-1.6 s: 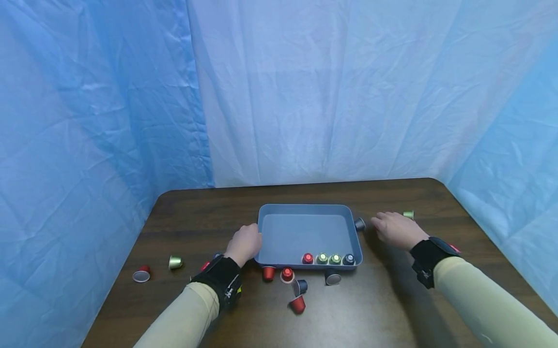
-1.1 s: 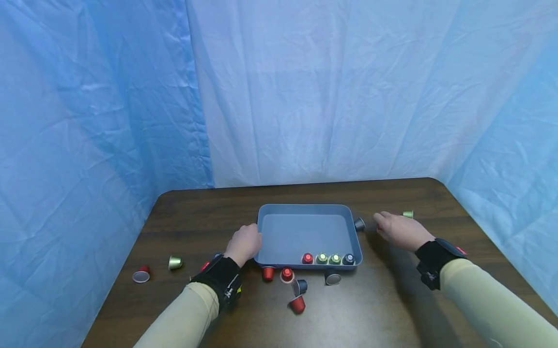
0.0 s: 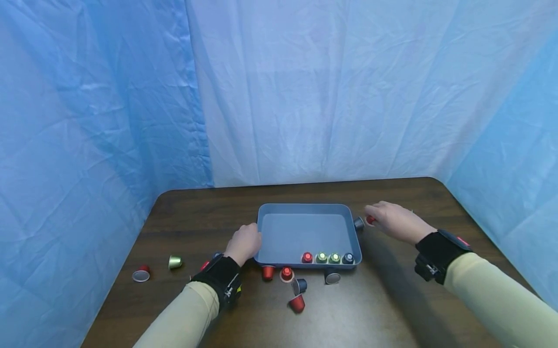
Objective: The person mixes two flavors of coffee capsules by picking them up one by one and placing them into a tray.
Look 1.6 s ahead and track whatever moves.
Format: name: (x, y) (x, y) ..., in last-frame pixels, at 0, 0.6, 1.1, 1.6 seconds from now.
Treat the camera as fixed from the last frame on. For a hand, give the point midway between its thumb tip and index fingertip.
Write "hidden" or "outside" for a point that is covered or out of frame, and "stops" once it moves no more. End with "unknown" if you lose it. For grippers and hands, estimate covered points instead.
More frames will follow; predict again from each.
red coffee capsule: (371, 220) (362, 220) (345, 225) (329, 230)
right hand: (365, 224) (358, 225) (340, 232) (325, 237)

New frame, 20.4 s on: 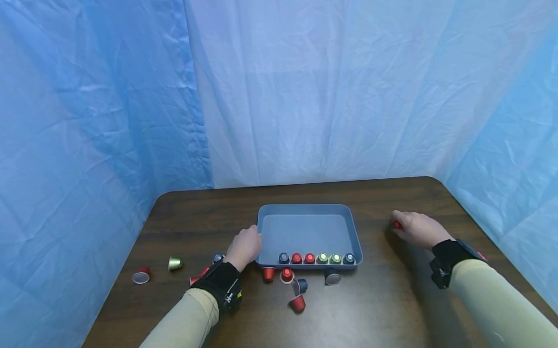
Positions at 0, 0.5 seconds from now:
right hand: (391, 228) (380, 220)

